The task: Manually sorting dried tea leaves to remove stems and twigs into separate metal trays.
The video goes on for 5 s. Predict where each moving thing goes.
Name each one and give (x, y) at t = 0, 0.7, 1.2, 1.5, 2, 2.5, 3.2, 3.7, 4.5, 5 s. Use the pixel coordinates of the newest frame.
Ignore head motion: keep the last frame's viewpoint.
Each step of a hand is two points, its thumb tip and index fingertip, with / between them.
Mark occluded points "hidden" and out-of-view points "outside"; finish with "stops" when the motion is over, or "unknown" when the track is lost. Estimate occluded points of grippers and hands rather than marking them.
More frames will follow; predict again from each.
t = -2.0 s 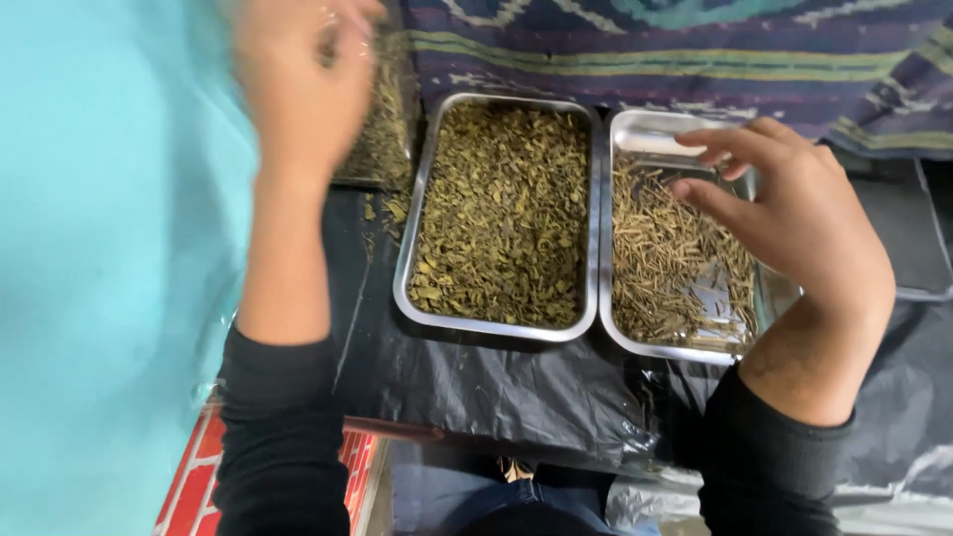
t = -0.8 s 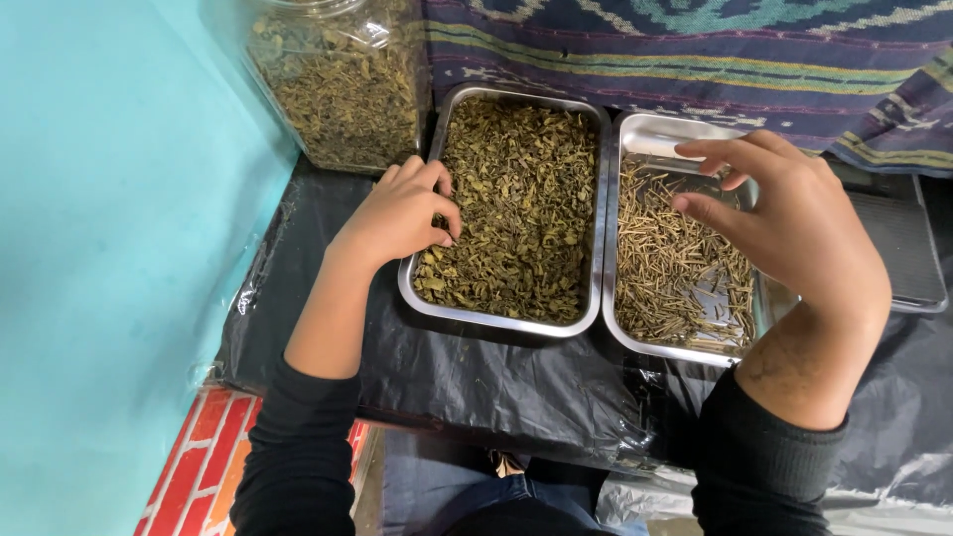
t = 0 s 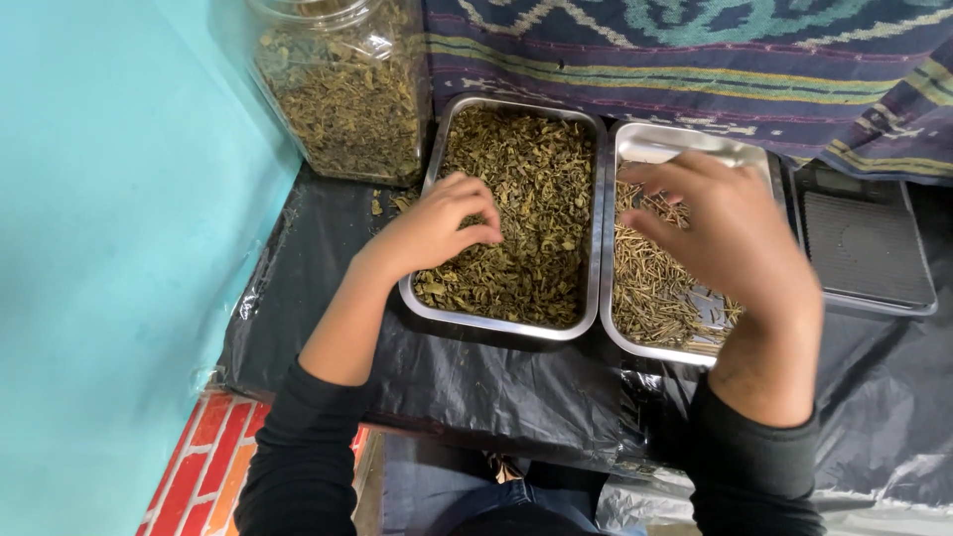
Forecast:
handful of dried tea leaves: hidden hidden hidden hidden hidden hidden hidden hidden (476, 214) (480, 163)
left hand: (500, 234)/(493, 238) (421, 235)/(448, 208) (491, 223)/(523, 207) (459, 206)/(480, 202) (449, 221)/(473, 219) (477, 254)/(482, 245) (458, 201)/(477, 180) (468, 230)/(495, 189) (474, 223)/(493, 206) (490, 181)/(502, 160)
right hand: (624, 220)/(620, 179) (722, 201)/(682, 188) (708, 200)/(684, 172) (708, 202)/(687, 173) (707, 204)/(688, 173) (687, 214)/(676, 184) (696, 212)/(681, 177) (684, 219)/(671, 186) (669, 227)/(665, 185) (677, 225)/(671, 183)

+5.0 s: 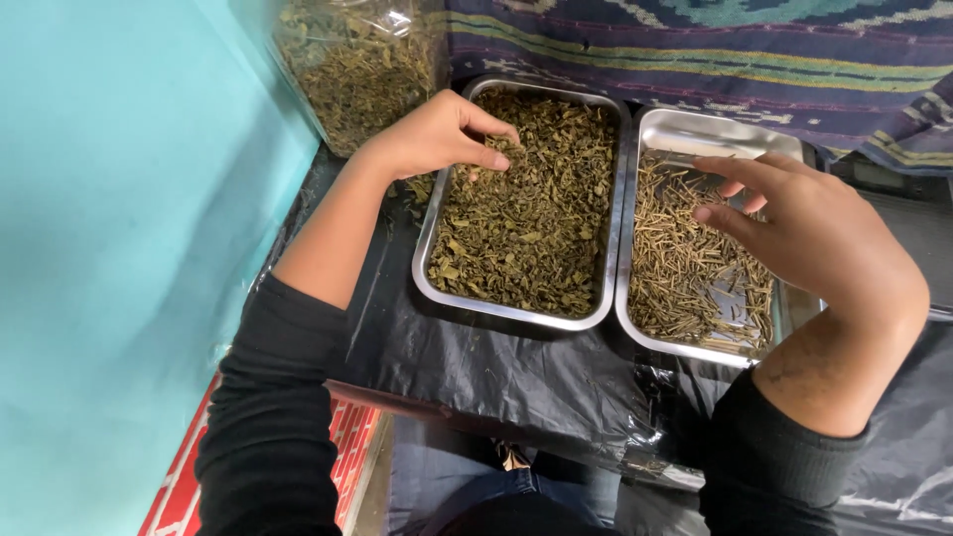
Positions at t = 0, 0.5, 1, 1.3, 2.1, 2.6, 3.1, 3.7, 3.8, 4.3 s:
clear plastic jar of tea leaves: (362, 67) (362, 67) (362, 67) (362, 67) (362, 67) (362, 67) (372, 47) (367, 51) stops
handful of dried tea leaves: (497, 147) (516, 157) (516, 142) (518, 143) outside hidden hidden hidden hidden hidden
left hand: (507, 166)/(521, 144) (529, 179)/(546, 160) (525, 165)/(547, 143) (529, 165)/(552, 136) outside outside outside outside outside outside/(359, 7)
right hand: (701, 216)/(697, 172) (700, 218)/(696, 172) (694, 222)/(687, 175) (694, 218)/(683, 171) (690, 222)/(681, 167) (698, 217)/(686, 167) (694, 210)/(687, 172) (685, 214)/(673, 169) (684, 216)/(674, 169) (685, 217)/(680, 173)

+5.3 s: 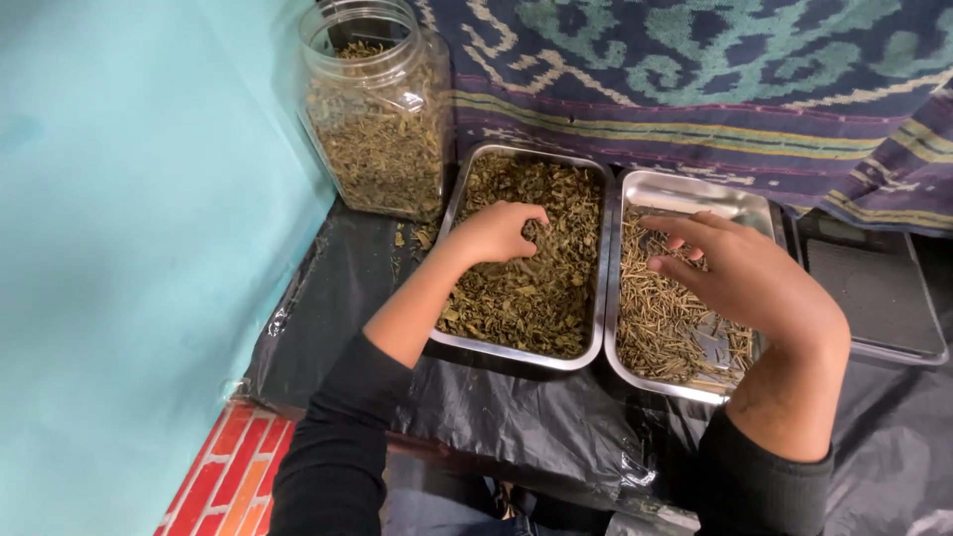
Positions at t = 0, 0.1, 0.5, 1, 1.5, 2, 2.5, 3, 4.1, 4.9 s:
left hand: (531, 250)/(551, 226) (540, 248)/(557, 230) (522, 276)/(547, 261) (548, 230)/(557, 228) (564, 211)/(560, 233) (582, 221)/(582, 220) (594, 237)/(590, 238) (559, 227)/(562, 231) (579, 236)/(584, 231) (536, 214)/(548, 209)
right hand: (651, 265)/(643, 221) (652, 264)/(643, 220) (661, 259)/(647, 218) (672, 254)/(661, 219) (675, 254)/(664, 216) (650, 246)/(637, 214) (602, 239)/(603, 230) (652, 230)/(653, 230) (626, 240)/(613, 222) (657, 234)/(653, 231)

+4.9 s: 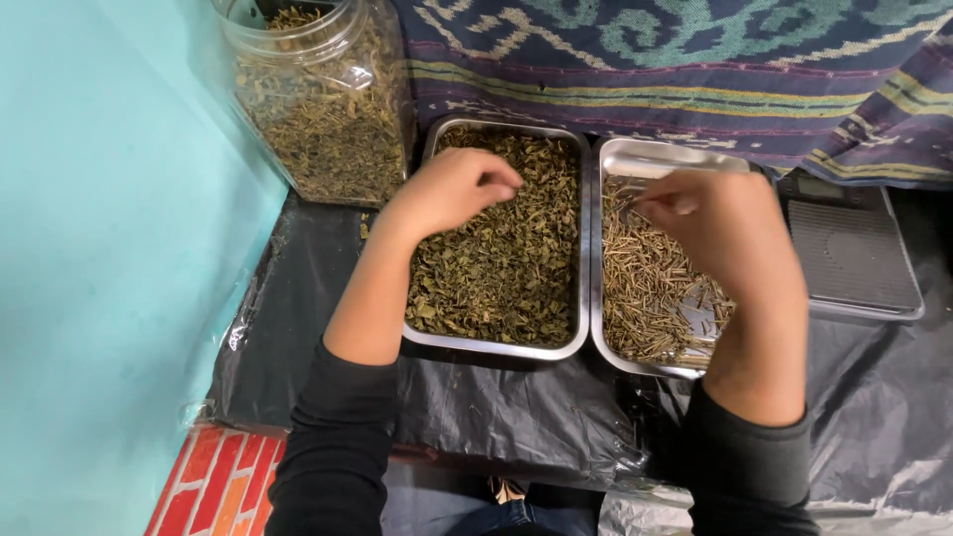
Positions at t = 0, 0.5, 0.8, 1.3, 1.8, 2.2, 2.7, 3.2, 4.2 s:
left hand: (510, 196)/(523, 189) (462, 218)/(468, 223) (465, 215)/(457, 210) (479, 207)/(483, 213) (499, 215)/(516, 207) (496, 235)/(502, 235) (451, 197)/(481, 198) (461, 202)/(484, 195) (476, 187)/(492, 178)
right hand: (642, 210)/(636, 207) (696, 225)/(689, 182) (676, 224)/(668, 181) (667, 222)/(664, 179) (649, 224)/(646, 194) (649, 226)/(649, 195) (650, 228)/(654, 202) (643, 234)/(641, 195) (646, 232)/(645, 197)

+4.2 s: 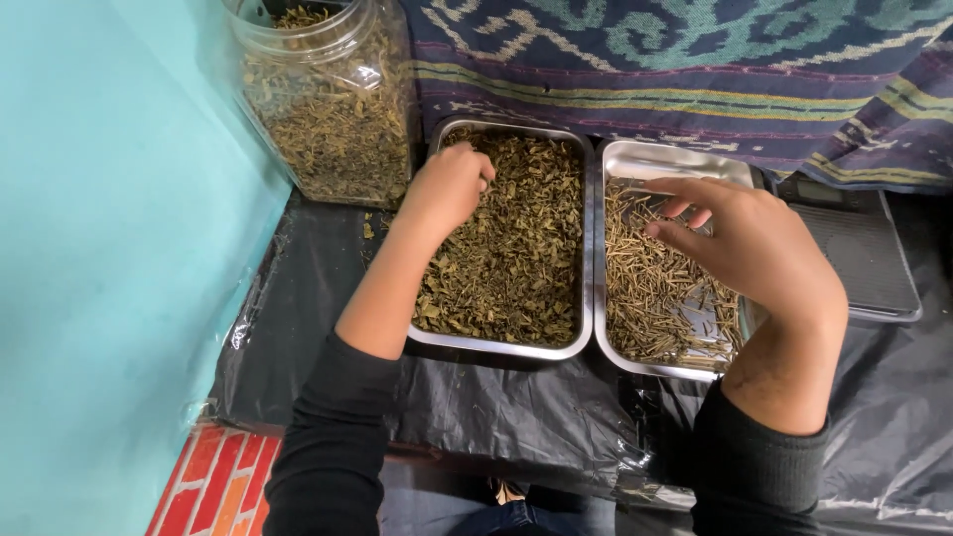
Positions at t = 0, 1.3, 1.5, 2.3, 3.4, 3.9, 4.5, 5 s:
left hand: (479, 187)/(495, 178) (572, 198)/(582, 186) (591, 224)/(605, 212) (553, 258)/(552, 262) (481, 247)/(509, 245) (471, 220)/(489, 212) (467, 228)/(486, 201) (493, 237)/(502, 239)
right hand: (650, 232)/(649, 198) (576, 228)/(578, 216) (602, 231)/(606, 235) (666, 237)/(671, 216) (742, 241)/(724, 216) (722, 235)/(704, 202) (716, 235)/(699, 202) (696, 240)/(695, 196)

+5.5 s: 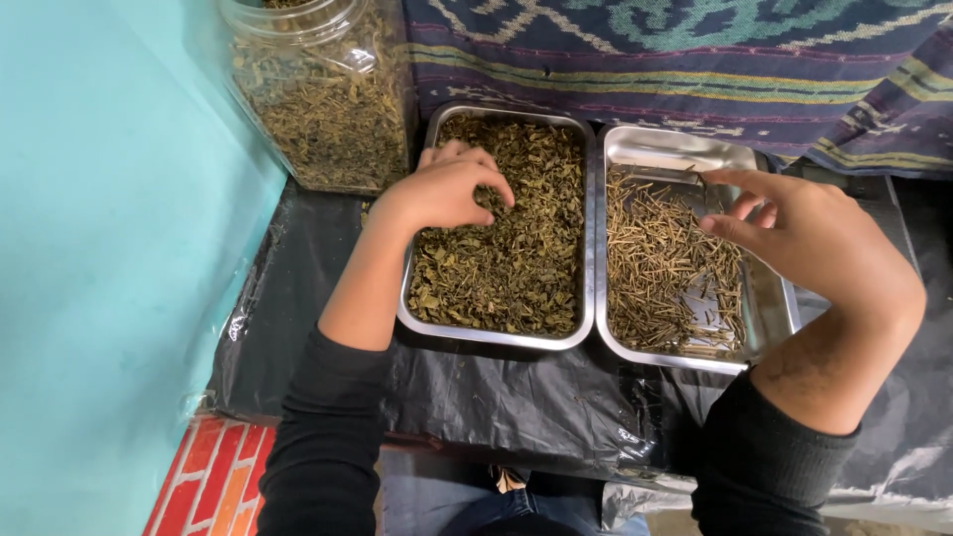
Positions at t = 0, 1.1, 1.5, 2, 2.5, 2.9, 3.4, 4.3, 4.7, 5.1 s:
left hand: (493, 223)/(514, 210) (499, 234)/(513, 233) (521, 242)/(515, 244) (564, 241)/(546, 235) (519, 243)/(510, 248) (504, 239)/(488, 251) (537, 218)/(537, 222) (466, 287)/(439, 275) (490, 237)/(484, 240) (428, 266)/(427, 238)
right hand: (703, 227)/(703, 186) (695, 228)/(694, 178) (692, 229)/(689, 186) (589, 248)/(587, 226) (686, 224)/(665, 212) (711, 223)/(694, 194) (608, 243)/(598, 229) (702, 223)/(696, 197) (693, 220)/(693, 186) (692, 220)/(691, 184)

